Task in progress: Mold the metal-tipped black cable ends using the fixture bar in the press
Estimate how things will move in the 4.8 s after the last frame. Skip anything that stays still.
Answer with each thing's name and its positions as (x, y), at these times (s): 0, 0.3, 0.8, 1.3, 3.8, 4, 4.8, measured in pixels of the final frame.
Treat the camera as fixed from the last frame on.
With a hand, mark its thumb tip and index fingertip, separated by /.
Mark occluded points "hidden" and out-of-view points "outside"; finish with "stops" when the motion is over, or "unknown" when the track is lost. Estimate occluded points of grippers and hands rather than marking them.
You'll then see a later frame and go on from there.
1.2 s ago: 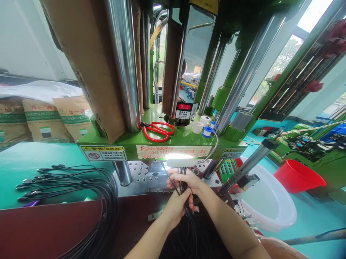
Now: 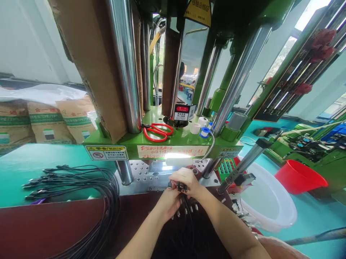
bunch of black cables with molded ends: (185, 199) (186, 204) outside (84, 192) hidden hidden hidden
metal fixture bar: (160, 215) (160, 215) (160, 215) (174, 206) hidden hidden hidden
bunch of metal-tipped black cables: (180, 229) (180, 229) (180, 229) (184, 236) (172, 201) (172, 201) (179, 194)
left hand: (188, 186)/(186, 183) (189, 193)/(190, 190) (23, 154)/(37, 166) (95, 179)/(93, 187) outside/(141, 236) outside/(124, 233) (172, 165)/(166, 161)
right hand: (175, 184)/(169, 182) (174, 192)/(168, 187) (191, 212)/(183, 187) (203, 199)/(193, 197) outside/(185, 224) (188, 245)/(194, 225) (185, 167)/(186, 165)

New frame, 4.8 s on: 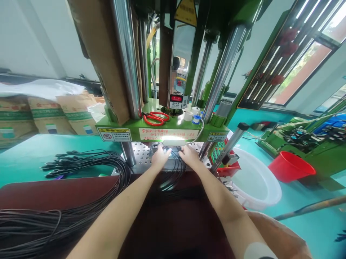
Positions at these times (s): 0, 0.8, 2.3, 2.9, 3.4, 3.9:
left hand: (169, 150)/(164, 147) (159, 156)/(165, 150) (157, 150)/(157, 147) (162, 150)/(162, 149) (170, 150)/(169, 152) (169, 148)/(169, 147)
right hand: (181, 152)/(182, 151) (178, 149)/(175, 148) (180, 147)/(180, 149) unknown

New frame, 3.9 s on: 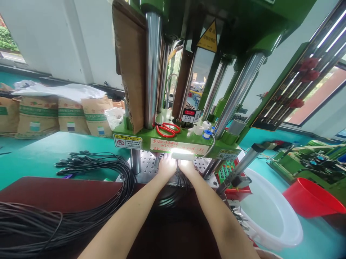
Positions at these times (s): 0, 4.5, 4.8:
bunch of metal-tipped black cables: (178, 191) (184, 196) (184, 196)

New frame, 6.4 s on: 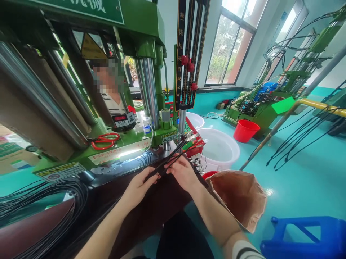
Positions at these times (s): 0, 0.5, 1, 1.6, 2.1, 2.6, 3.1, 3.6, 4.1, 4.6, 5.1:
bunch of metal-tipped black cables: (161, 168) (158, 161) (170, 178) (172, 169) (169, 217) (167, 220) (155, 210) (161, 211) (165, 217) (162, 215) (165, 217)
left hand: (158, 175)/(159, 176) (155, 171)/(154, 168) (161, 190)/(162, 187) (157, 179)/(159, 180) (165, 217)/(168, 218) (167, 193)/(175, 202) (155, 187)/(154, 194) (163, 184)/(162, 190) (175, 185)/(169, 191) (161, 184)/(163, 186) (170, 185)/(167, 190)
right hand: (174, 166)/(173, 155) (179, 168)/(180, 178) (180, 159)/(181, 157) (196, 146)/(198, 150) (157, 206)/(153, 207) (153, 220)/(136, 212) (158, 163)/(154, 164) (183, 180)/(175, 176) (179, 177)/(174, 172) (177, 179)/(173, 173) (175, 182)/(170, 177)

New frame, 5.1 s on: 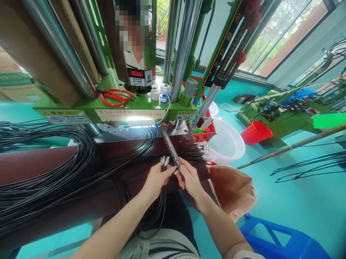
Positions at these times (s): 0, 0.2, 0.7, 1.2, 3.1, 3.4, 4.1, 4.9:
bunch of metal-tipped black cables: (163, 194) (162, 194) (161, 196) (157, 197) (154, 202) stops
metal fixture bar: (172, 150) (171, 150) (170, 150) (172, 151) (162, 155) stops
left hand: (175, 166)/(170, 170) (175, 165)/(169, 169) (174, 165)/(168, 169) (160, 157)/(163, 159) (157, 162)/(153, 167) (155, 161)/(155, 165) (154, 158)/(149, 164) (144, 154)/(144, 164)
right hand: (180, 165)/(176, 157) (180, 165)/(175, 158) (180, 166)/(175, 158) (180, 165)/(176, 157) (175, 169)/(170, 161) (172, 171)/(168, 163) (176, 169)/(170, 163) (176, 169)/(170, 162)

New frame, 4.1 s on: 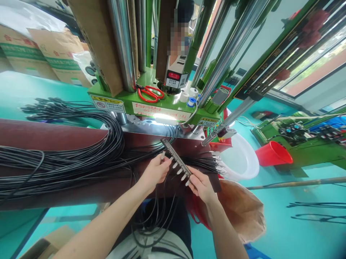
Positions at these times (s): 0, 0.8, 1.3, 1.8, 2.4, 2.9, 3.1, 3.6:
bunch of metal-tipped black cables: (162, 204) (162, 205) (160, 205) (164, 202) (174, 175) (171, 174) (170, 170) (170, 170)
metal fixture bar: (177, 158) (178, 159) (176, 160) (182, 161) (179, 143) (166, 145) stops
left hand: (173, 158)/(167, 163) (165, 152)/(163, 162) (167, 154)/(163, 163) unknown
right hand: (191, 174)/(184, 166) (191, 175)/(185, 166) (189, 175)/(184, 166) (191, 180)/(187, 168) (193, 149)/(189, 147) (181, 147)/(174, 145) (182, 144)/(175, 144) (181, 142)/(176, 142)

